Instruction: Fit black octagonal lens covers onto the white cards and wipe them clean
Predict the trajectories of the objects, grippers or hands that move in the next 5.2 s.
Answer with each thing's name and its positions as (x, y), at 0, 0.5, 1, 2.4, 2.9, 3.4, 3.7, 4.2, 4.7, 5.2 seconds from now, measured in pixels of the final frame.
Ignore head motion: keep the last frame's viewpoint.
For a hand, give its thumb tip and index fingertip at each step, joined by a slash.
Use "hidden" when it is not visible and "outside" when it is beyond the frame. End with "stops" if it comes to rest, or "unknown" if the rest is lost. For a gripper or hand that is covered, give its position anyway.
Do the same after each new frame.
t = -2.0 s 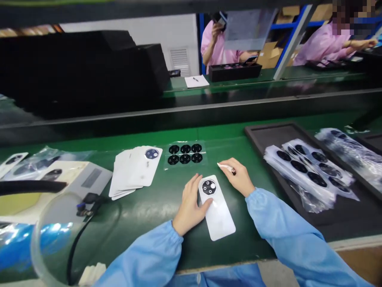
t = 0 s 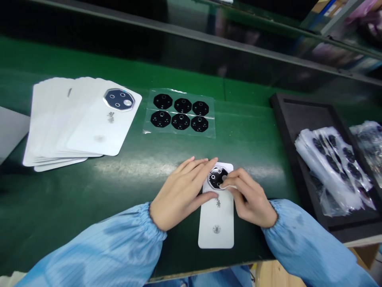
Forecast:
small white wiping cloth: (229, 187) (222, 185) (262, 155) hidden hidden hidden hidden hidden hidden hidden
right hand: (231, 187)/(222, 187) (229, 191)/(219, 187) (259, 152)/(255, 153) unknown

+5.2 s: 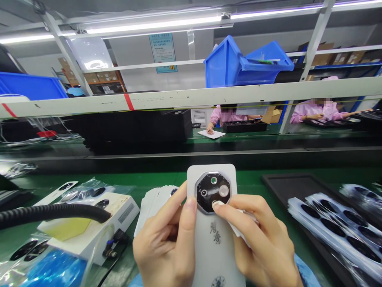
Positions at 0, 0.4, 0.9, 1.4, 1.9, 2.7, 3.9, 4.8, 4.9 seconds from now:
white card with octagonal camera window: (215, 239) (217, 239) (220, 244) (220, 246) (226, 246) (232, 250) (238, 258) (228, 248) (228, 249)
small white wiping cloth: (235, 224) (248, 226) (265, 224) (264, 226) (248, 230) (269, 233) (304, 235) (251, 233) (252, 235)
left hand: (195, 197)/(194, 182) (195, 193)/(193, 180) (201, 190)/(201, 176) (196, 194)/(199, 180) (210, 206)/(210, 187) (210, 204)/(209, 188) (216, 200)/(216, 187) (211, 203)/(210, 189) (211, 203)/(209, 189)
right hand: (240, 214)/(217, 207) (244, 215)/(224, 209) (249, 212)/(241, 209) (247, 212)/(237, 208) (248, 216)/(231, 207) (255, 214)/(242, 210) (274, 211)/(270, 211) (255, 224)/(233, 219) (255, 224)/(232, 218)

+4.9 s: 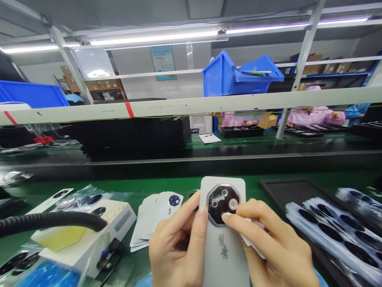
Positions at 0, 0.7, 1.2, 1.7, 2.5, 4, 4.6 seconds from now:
white card with octagonal camera window: (223, 252) (230, 259) (230, 261) (225, 252) (228, 261) (229, 263) (224, 259)
small white wiping cloth: (246, 238) (276, 234) (278, 244) (246, 239) (279, 237) (278, 248) (252, 247)
right hand: (249, 228)/(227, 221) (257, 223)/(248, 226) (256, 227)/(248, 231) (253, 230)/(230, 222) (257, 228)/(250, 235) (254, 230)/(245, 237) (253, 231)/(230, 231)

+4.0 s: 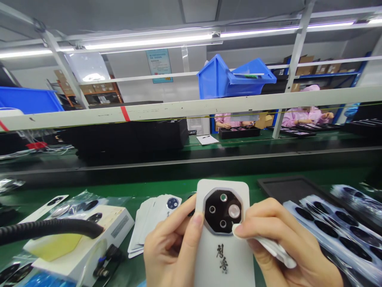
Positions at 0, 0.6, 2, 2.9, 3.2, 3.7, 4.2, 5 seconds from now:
white card with octagonal camera window: (223, 263) (219, 259) (222, 268) (223, 268) (222, 267) (221, 265) (221, 263) (230, 253)
small white wiping cloth: (270, 246) (246, 246) (278, 248) (276, 246) (280, 243) (270, 238) (270, 223) (253, 235)
left hand: (203, 209)/(202, 197) (202, 214)/(199, 198) (203, 209)/(203, 197) (199, 212)/(201, 199) (201, 210)/(201, 198) (202, 208)/(201, 197) (201, 207)/(201, 197) (213, 221)/(212, 200)
right hand: (247, 229)/(238, 236) (247, 231)/(225, 232) (252, 234)/(248, 244) (252, 228)/(252, 227) (252, 228)/(258, 231) (247, 233)/(254, 239) (252, 220)/(255, 220) (241, 221)/(229, 218)

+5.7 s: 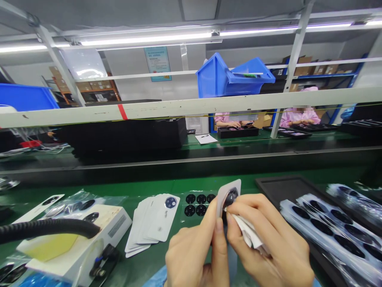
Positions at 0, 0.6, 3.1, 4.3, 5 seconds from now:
white card with octagonal camera window: (227, 247) (228, 247) (220, 263) stops
small white wiping cloth: (249, 233) (247, 230) (227, 194) hidden (224, 197)
black octagonal lens cover: hidden hidden (209, 209) (214, 206) (216, 204)
left hand: (212, 221)/(219, 198) (210, 221)/(217, 197) (213, 245)/(214, 228) (222, 208)/(208, 201) (221, 208)/(215, 200)
right hand: (238, 217)/(228, 216) (233, 216)/(225, 213) (220, 196)/(223, 189) unknown

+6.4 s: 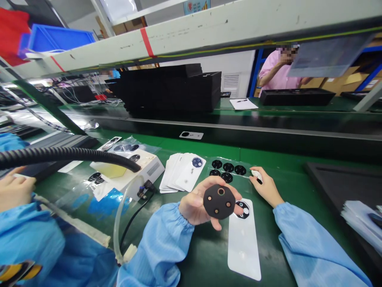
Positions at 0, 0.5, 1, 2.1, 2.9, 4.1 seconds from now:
small white wiping cloth: (257, 175) (263, 197) hidden hidden hidden hidden
black octagonal lens cover: (219, 202) (235, 189) (241, 204) (242, 208) stops
left hand: (205, 201)/(221, 183) (229, 186)/(236, 179) (241, 214)/(243, 191) (245, 218)/(248, 198) (243, 218)/(247, 198) (242, 216)/(249, 194)
right hand: (251, 176)/(250, 170) (258, 198)/(254, 189) (244, 224)/(245, 198) (244, 227)/(246, 201) stops

